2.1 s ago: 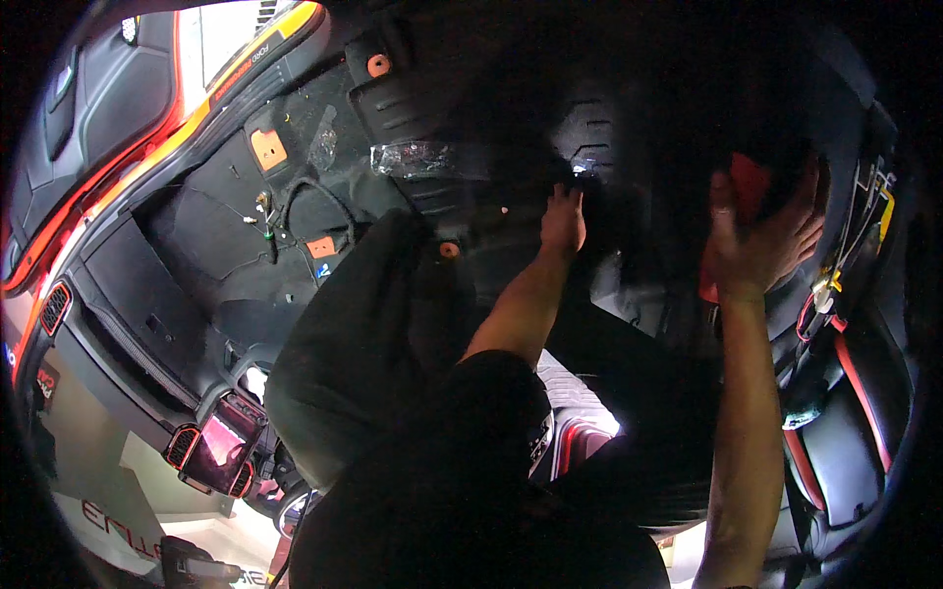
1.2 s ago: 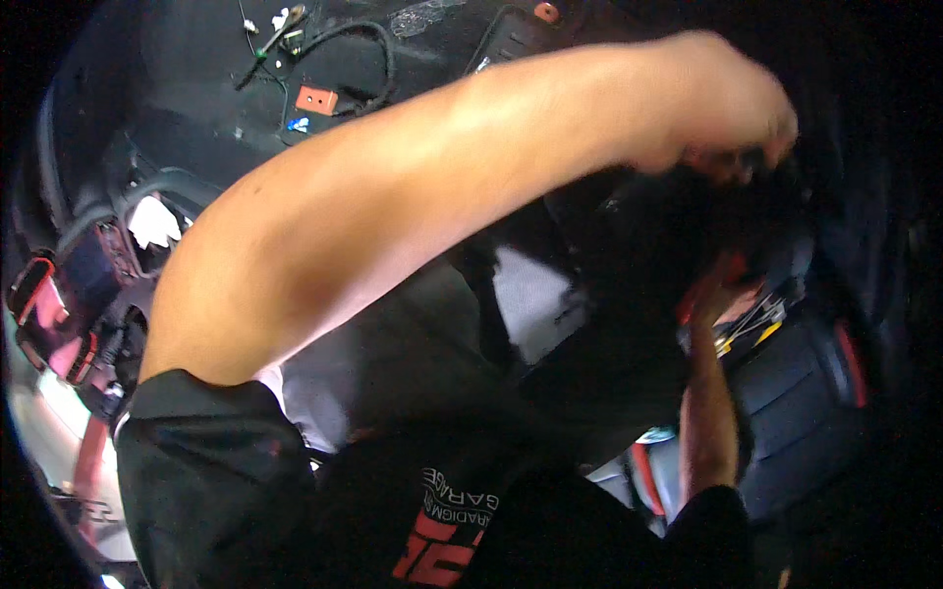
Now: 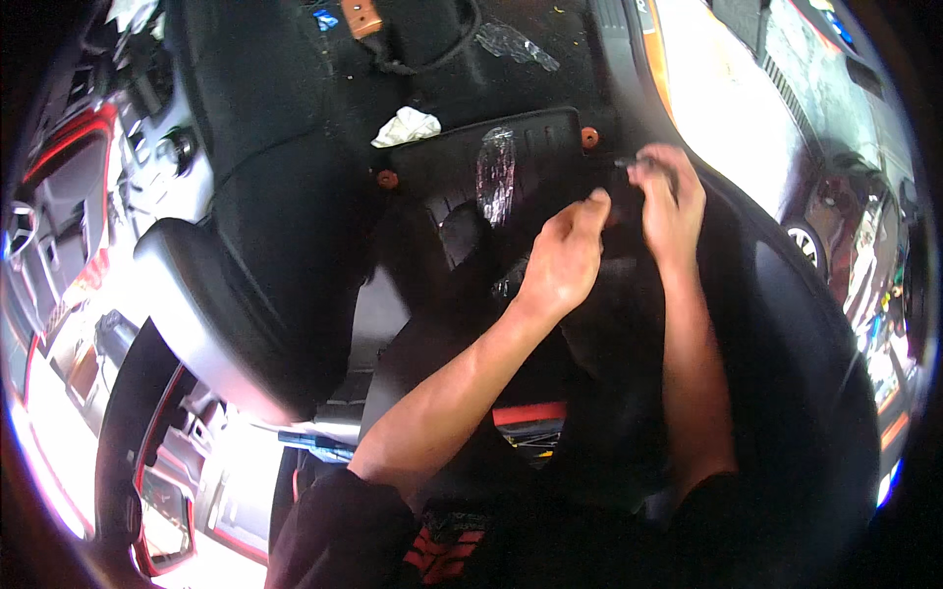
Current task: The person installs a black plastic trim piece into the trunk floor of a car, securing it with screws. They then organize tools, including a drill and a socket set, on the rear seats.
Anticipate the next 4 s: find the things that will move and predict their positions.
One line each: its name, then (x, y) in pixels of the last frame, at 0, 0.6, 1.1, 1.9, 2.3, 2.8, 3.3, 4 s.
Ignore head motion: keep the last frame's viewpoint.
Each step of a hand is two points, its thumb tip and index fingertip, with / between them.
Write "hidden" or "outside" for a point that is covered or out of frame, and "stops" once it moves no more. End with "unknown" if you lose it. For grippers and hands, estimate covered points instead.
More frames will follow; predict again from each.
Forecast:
black bolt: (626, 163) (610, 138) stops
left hand: (599, 193)/(606, 226) (583, 333)/(562, 312) (593, 346)/(574, 326) (583, 329)/(561, 308) (581, 328)/(561, 307) (581, 329)/(561, 308) (580, 328)/(561, 310) (559, 299)/(561, 272)
right hand: (645, 165)/(642, 158) (601, 138)/(612, 132) (596, 143)/(603, 133) (594, 131)/(614, 141) (593, 135)/(612, 130) (594, 132)/(615, 138) (596, 138)/(611, 138) (599, 140)/(619, 137)

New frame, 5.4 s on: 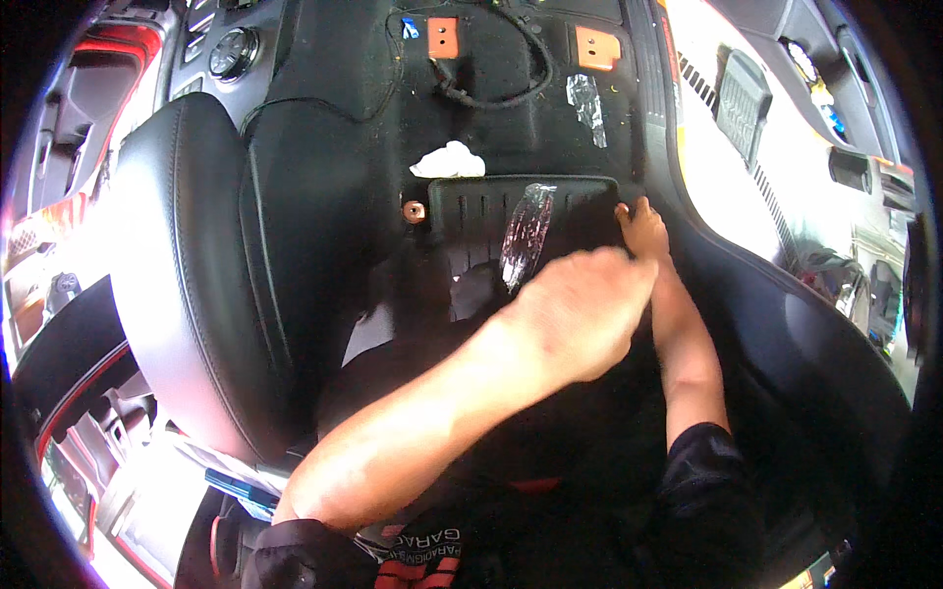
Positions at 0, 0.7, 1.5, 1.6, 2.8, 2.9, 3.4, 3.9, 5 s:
black bolt: hidden (423, 208) (423, 213) (422, 212) (407, 195) hidden hidden hidden hidden
left hand: (610, 305)/(623, 292) (416, 205)/(404, 203) (401, 221)/(409, 209) (405, 217)/(410, 203) (414, 209)/(403, 202) (414, 208)/(402, 204) (413, 212)/(403, 210) (406, 219)/(401, 209) (411, 210)/(404, 193)
right hand: (620, 206)/(633, 206) (622, 205)/(631, 213) (613, 206)/(618, 208) (615, 210)/(623, 209) (618, 211)/(632, 213) (617, 209)/(631, 212) (619, 213)/(630, 214) (617, 207)/(633, 215) (550, 261)/(555, 255)

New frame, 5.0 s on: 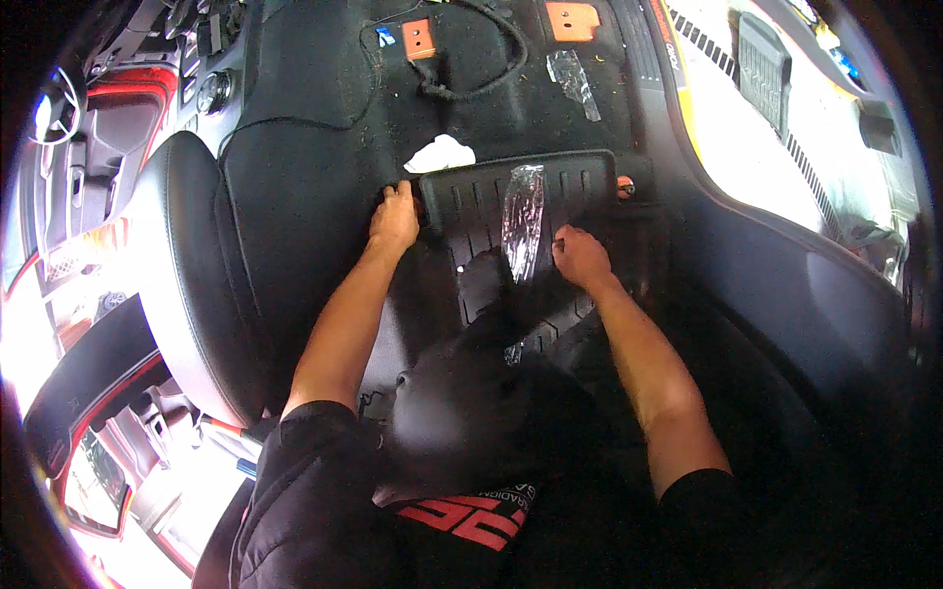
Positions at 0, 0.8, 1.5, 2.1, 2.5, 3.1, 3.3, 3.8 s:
black bolt: hidden hidden hidden hidden hidden (391, 189) (423, 156) hidden
left hand: (409, 208)/(402, 192) (412, 208)/(404, 199) (416, 200)/(414, 198) (428, 203)/(428, 200) (422, 202)/(421, 196) (420, 210)/(408, 203) (432, 66)/(423, 68) (461, 1)/(445, 1)
right hand: (555, 247)/(561, 240) (552, 259)/(556, 254) (631, 201)/(640, 191) (667, 195)/(677, 182) (592, 90)/(600, 82) (597, 12)/(604, 13) outside outside

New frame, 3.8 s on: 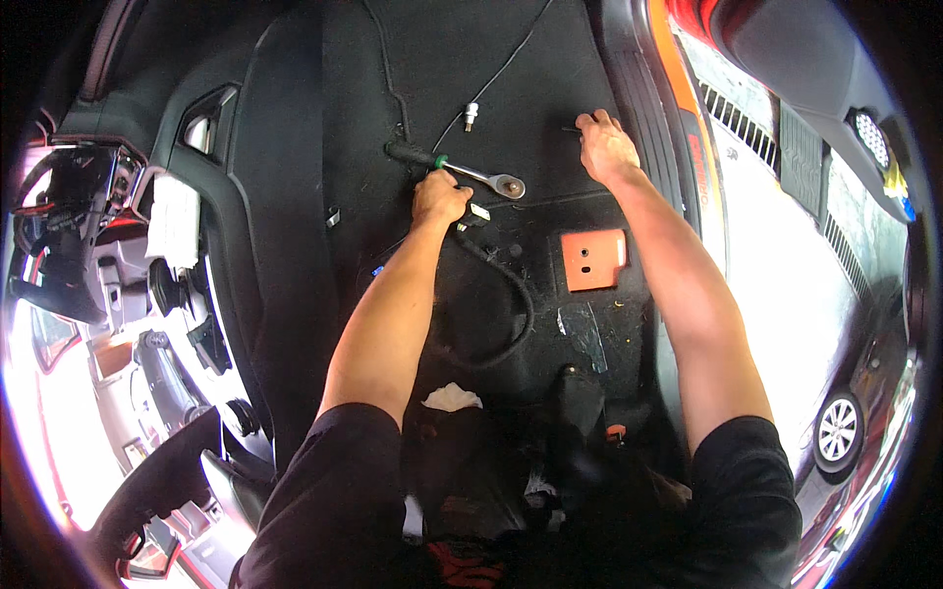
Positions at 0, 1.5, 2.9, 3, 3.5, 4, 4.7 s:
black bolt: (573, 130) (617, 254) (595, 248) stops
left hand: (471, 189)/(453, 182) (421, 271)/(412, 265) (420, 266)/(411, 257) (422, 266)/(412, 256) (425, 271)/(420, 259) (427, 274)/(416, 260) (421, 268)/(410, 254)
right hand: (592, 140)/(586, 121) (617, 256)/(621, 240) (591, 246)/(604, 237) (589, 243)/(607, 235) (596, 253)/(600, 238) (593, 251)/(599, 236) (591, 253)/(607, 240)

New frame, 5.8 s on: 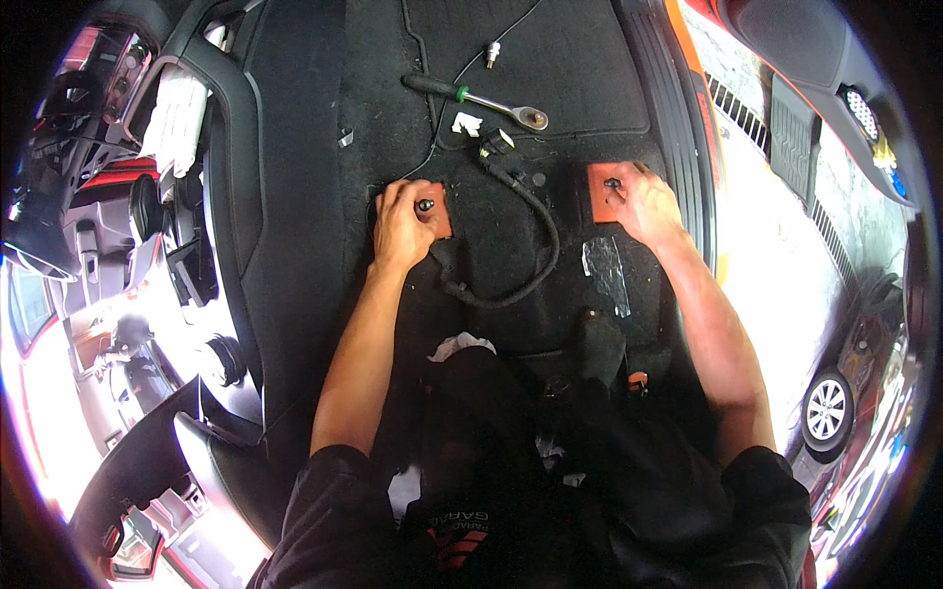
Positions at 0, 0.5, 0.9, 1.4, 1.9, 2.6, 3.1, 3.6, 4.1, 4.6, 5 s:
chrome bit socket: (492, 53) (492, 53) (492, 53) (494, 52) (433, 124) (413, 208) (414, 206) (415, 207) (415, 209) (416, 212) (421, 199)
left hand: (432, 203)/(420, 189) (430, 205)/(422, 192) (434, 206)/(419, 203) (443, 218)/(425, 208) (443, 215)/(429, 195) (448, 210)/(432, 201) (444, 213)/(431, 203) (443, 209)/(429, 202) (444, 211)/(432, 198) (444, 215)/(438, 204) (441, 213)/(429, 202)
right hand: (608, 188)/(618, 177) (607, 190)/(620, 181) (578, 108)/(594, 102) (494, 58)/(505, 44) (447, 137)/(435, 117) (449, 214)/(422, 199) (435, 211)/(429, 194) (439, 209)/(431, 198) (436, 209)/(427, 195) (438, 215)/(427, 200) (438, 204)/(445, 185)

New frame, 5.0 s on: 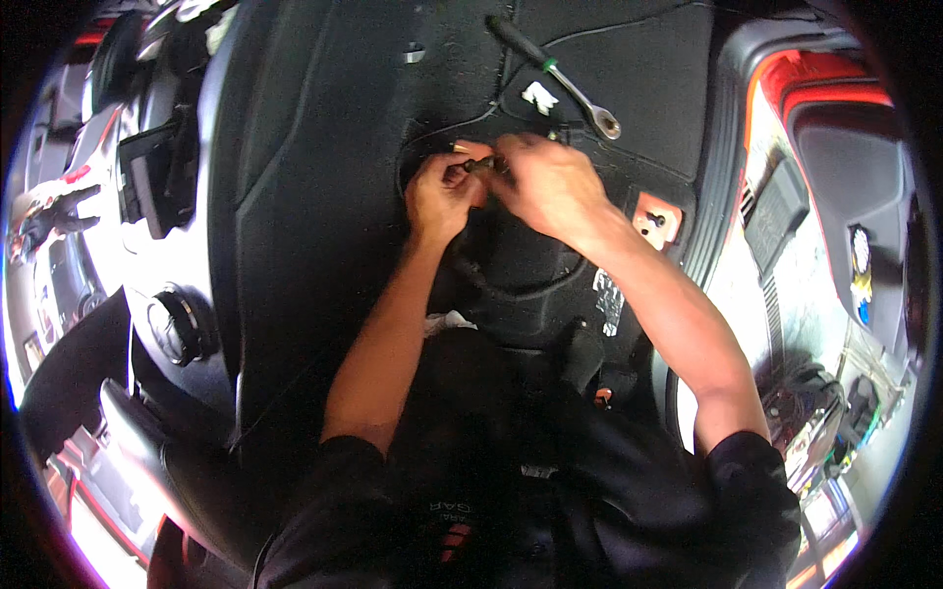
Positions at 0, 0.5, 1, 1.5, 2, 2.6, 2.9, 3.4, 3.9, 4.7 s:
chrome bit socket: (494, 163) (679, 233) stops
left hand: (472, 175)/(463, 158) (484, 170)/(463, 154) (484, 172)/(470, 149) (480, 167)/(465, 159) (484, 167)/(465, 161) (483, 168)/(479, 155) (479, 167)/(463, 157) (522, 189)/(514, 166) (670, 238)/(672, 220) (656, 223)/(669, 205)
right hand: (501, 174)/(513, 154) (685, 242)/(689, 226) (687, 245)/(681, 227) (670, 225)/(688, 225) (668, 229)/(684, 229) (672, 237)/(679, 220) (670, 230)/(683, 213) (674, 215)/(679, 214) (680, 234)/(688, 213) (674, 234)/(684, 220)

